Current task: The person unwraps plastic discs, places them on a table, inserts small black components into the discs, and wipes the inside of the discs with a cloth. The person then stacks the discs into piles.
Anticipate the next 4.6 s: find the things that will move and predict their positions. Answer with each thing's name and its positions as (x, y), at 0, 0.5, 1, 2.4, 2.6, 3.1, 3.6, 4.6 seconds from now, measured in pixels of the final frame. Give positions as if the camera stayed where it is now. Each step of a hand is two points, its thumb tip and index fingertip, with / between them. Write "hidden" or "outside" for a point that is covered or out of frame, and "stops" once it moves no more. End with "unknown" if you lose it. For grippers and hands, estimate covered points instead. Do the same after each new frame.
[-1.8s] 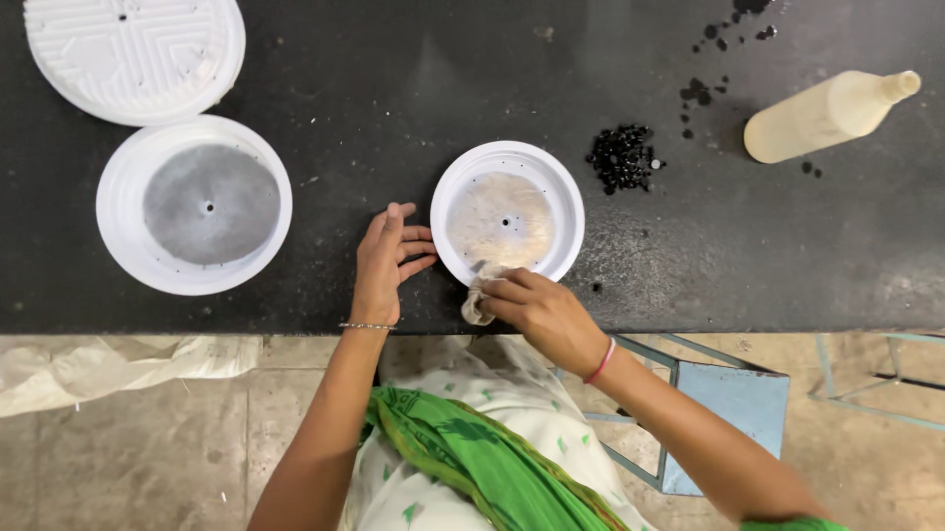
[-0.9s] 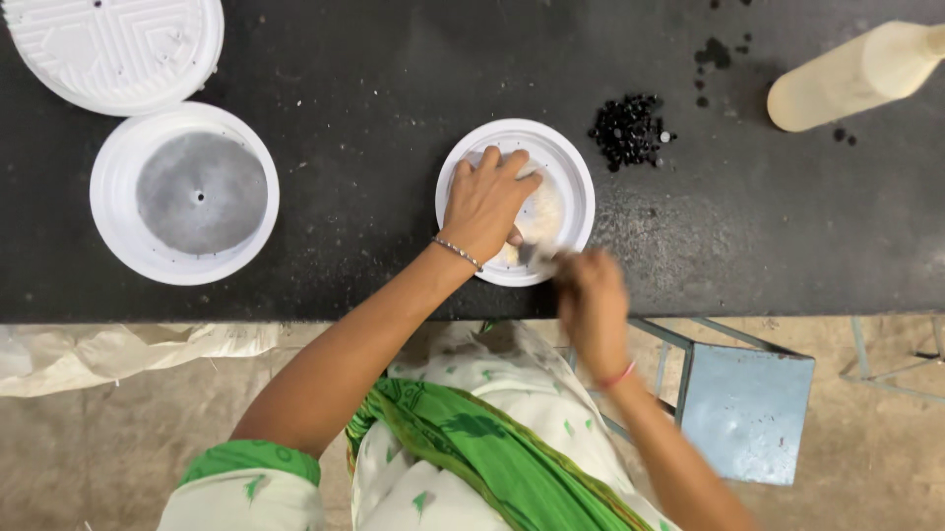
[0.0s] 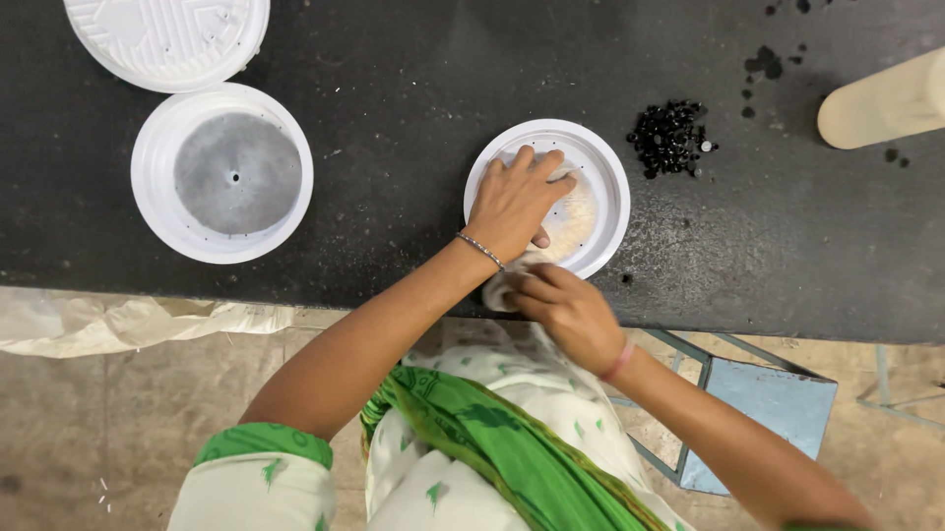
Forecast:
white plastic disc with grey centre: (546, 201) (547, 198) (563, 194) (561, 197) (560, 197) (561, 198) (573, 194) (553, 39)
white plastic disc with grey centre: (222, 174) (222, 174) (222, 174) (222, 174) (222, 174) (222, 174) (222, 174) (338, 204)
crumpled off-white cloth: (506, 285) (504, 285) (641, 258) (595, 258) (529, 281) (547, 286) (566, 301) (475, 183)
left hand: (540, 238)/(572, 178) (541, 231)/(572, 177) (554, 233)/(579, 170) (557, 242)/(577, 180) (556, 239)/(580, 181) (558, 242)/(581, 181) (578, 236)/(592, 158) (405, 247)/(380, 185)
right hand: (542, 316)/(516, 300) (536, 305)/(510, 290) (663, 283)/(631, 270) (623, 278)/(598, 262) (571, 311)/(536, 293) (585, 311)/(552, 295) (586, 317)/(573, 301) (480, 195)/(471, 177)

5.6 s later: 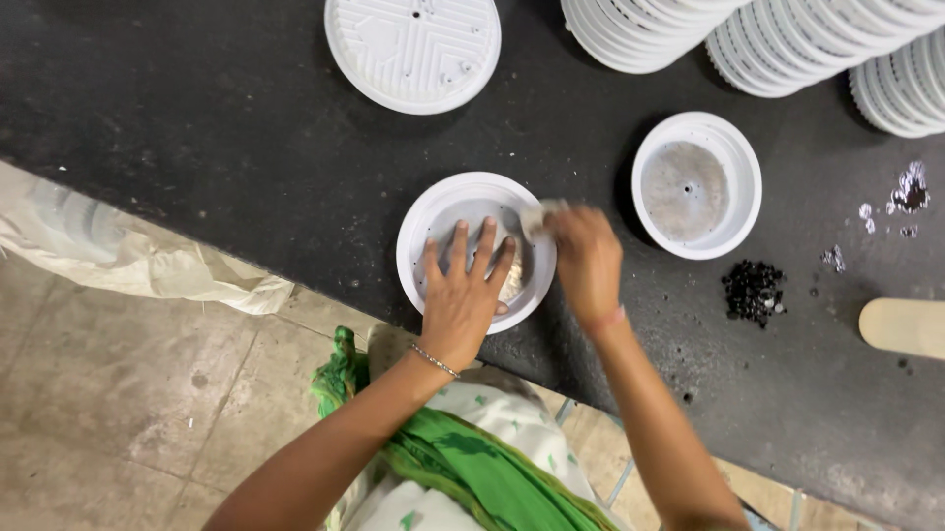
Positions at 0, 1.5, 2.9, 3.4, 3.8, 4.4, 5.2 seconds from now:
white plastic disc with grey centre: (475, 252) (485, 249) (475, 248) (471, 253) (469, 241) (471, 243) (471, 232)
crumpled off-white cloth: (539, 220) (406, 205) (457, 328) (536, 226) (533, 216) (534, 219) (524, 272)
left hand: (504, 307)/(510, 243) (511, 289)/(515, 241) (465, 256)/(471, 251) (465, 265)/(474, 253) (463, 258)/(474, 236) (463, 257)/(474, 236) (462, 245)/(470, 225)
right hand: (558, 240)/(546, 235) (433, 222)/(406, 214) (479, 363)/(458, 342) (562, 260)/(543, 243) (558, 240)/(540, 227) (545, 225)/(533, 217) (550, 298)/(526, 277)

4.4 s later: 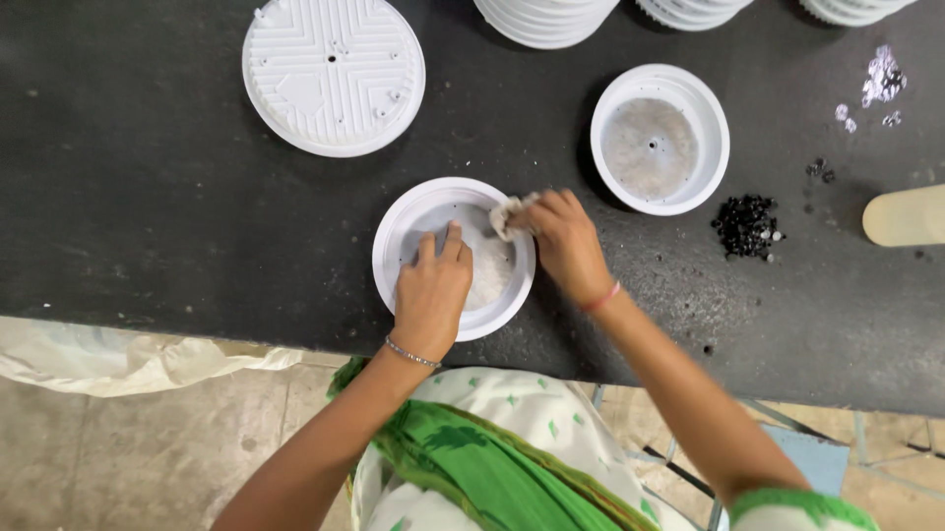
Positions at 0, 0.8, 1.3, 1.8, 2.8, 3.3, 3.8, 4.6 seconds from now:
white plastic disc with grey centre: (659, 140) (659, 140) (659, 140) (664, 147) (613, 246) (624, 260) (640, 261) (644, 258)
crumpled off-white cloth: (509, 217) (515, 270) (589, 332) (861, 261) (874, 268) stops
left hand: (451, 272)/(456, 249) (448, 260)/(450, 239) (474, 263)/(467, 218) (632, 240)/(648, 203) (571, 241)/(561, 230) (576, 269)/(571, 253) (606, 280)/(590, 247) (614, 284)/(590, 240)
right hand: (522, 220)/(507, 216) (547, 288)/(517, 275) (606, 350)/(594, 335) (855, 285)/(874, 256) (768, 263)/(772, 250) (763, 250)/(771, 240) (658, 260)/(656, 243) (676, 259)/(681, 234)

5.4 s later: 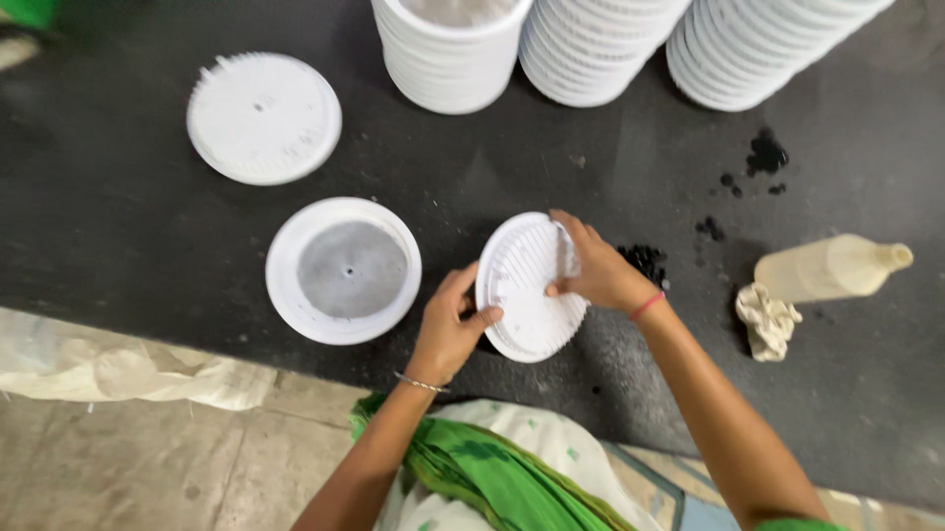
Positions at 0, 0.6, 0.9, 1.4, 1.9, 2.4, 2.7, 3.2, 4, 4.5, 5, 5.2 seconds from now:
white plastic disc with grey centre: (532, 286) outside outside outside hidden hidden hidden hidden hidden hidden hidden hidden
white plastic disc with grey centre: (343, 270) (343, 270) (343, 270) (343, 270) (349, 266) (416, 251) (488, 290) (490, 291) (496, 290) (497, 289) (505, 286) (505, 285)
left hand: (503, 311)/(489, 261) (444, 94)/(489, 60) (457, 24)/outside (429, 74)/(474, 16) (405, 324)/(388, 303) (407, 300)/(395, 287) (426, 280)/(439, 279) (438, 295)/(441, 281) (465, 301)/(451, 269) (467, 302)/(453, 268) (477, 301)/(458, 263) (481, 304)/(463, 265)
right hand: (547, 296)/(553, 211) (623, 325)/(625, 279) (613, 357)/(612, 321) (606, 348)/(598, 317) (557, 350)/(544, 324) (561, 367)/(551, 342) (652, 309)/(654, 298) (665, 289)/(674, 281) (519, 294)/(516, 276) (529, 288)/(530, 261) (522, 296)/(523, 199) (524, 297)/(527, 203)

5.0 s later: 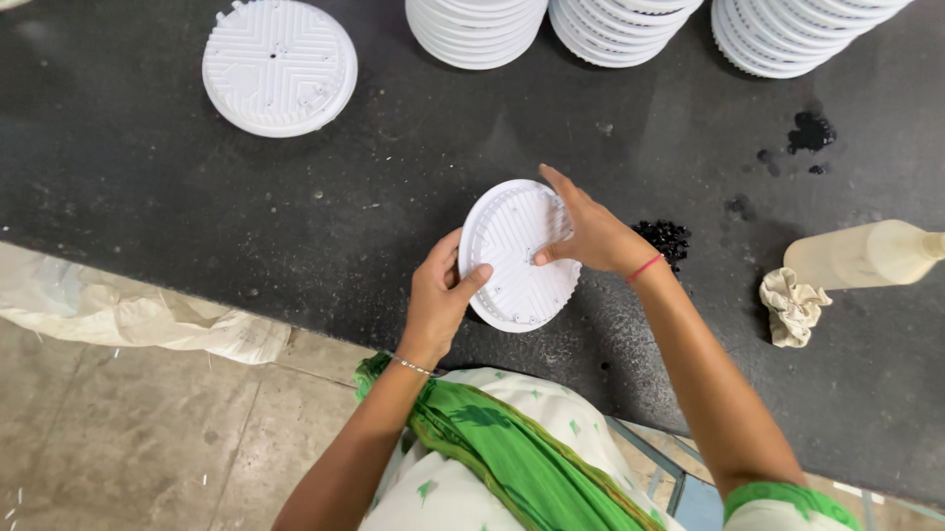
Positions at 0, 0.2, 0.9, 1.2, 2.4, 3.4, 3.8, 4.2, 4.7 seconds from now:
white plastic disc with grey centre: (520, 255) (520, 255) outside outside outside stops
white plastic disc with grey centre: (279, 66) (279, 66) (279, 66) (279, 66) (325, 100) (362, 142) stops
crumpled off-white cloth: (793, 307) (793, 307) (793, 307) (793, 307) (793, 307) (793, 307) (776, 292) (932, 269) (920, 211)
left hand: (491, 268)/(473, 229) (495, 272)/(478, 232) (459, 9)/outside outside (296, 84)/(257, 63) (419, 263)/(407, 228) (417, 277)/(407, 248) (496, 288)/(492, 262) (577, 403)/(590, 373)
right hand: (537, 267)/(545, 167) (539, 268)/(548, 170) (561, 297)/(600, 244) (562, 292)/(594, 249) (449, 208)/(460, 177) (503, 308)/(504, 280) (763, 311)/(780, 286) (944, 301)/outside (931, 236)/(937, 224)

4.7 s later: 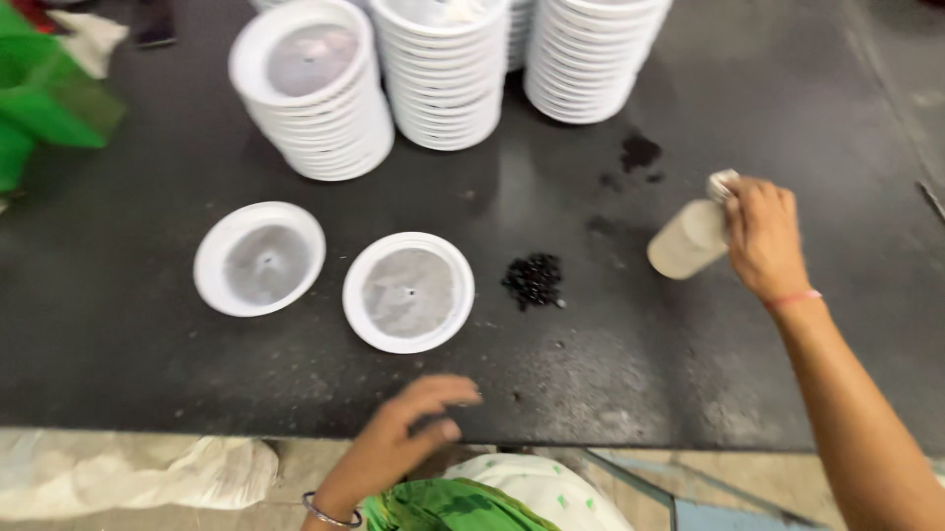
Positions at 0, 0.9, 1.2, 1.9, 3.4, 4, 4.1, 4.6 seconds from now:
white plastic disc with grey centre: (409, 292) (409, 292) (409, 292) (409, 292) (431, 289) (414, 287) stops
crumpled off-white cloth: (722, 186) (819, 262) (827, 247) hidden (354, 305) (362, 321) (360, 321) (498, 300)
translucent plastic bottle: (691, 237) (768, 214) (751, 234) hidden (707, 256) stops
left hand: (457, 428)/(471, 399) (449, 474)/(461, 443) (398, 444)/(404, 423) (320, 407)/(321, 392) (470, 336)/(446, 299) (460, 352)/(447, 308) (443, 391)/(438, 367) (274, 328)/(279, 321)
right hand: (728, 202)/(728, 192) (854, 221)/(831, 222) (850, 233)/(815, 238) unknown

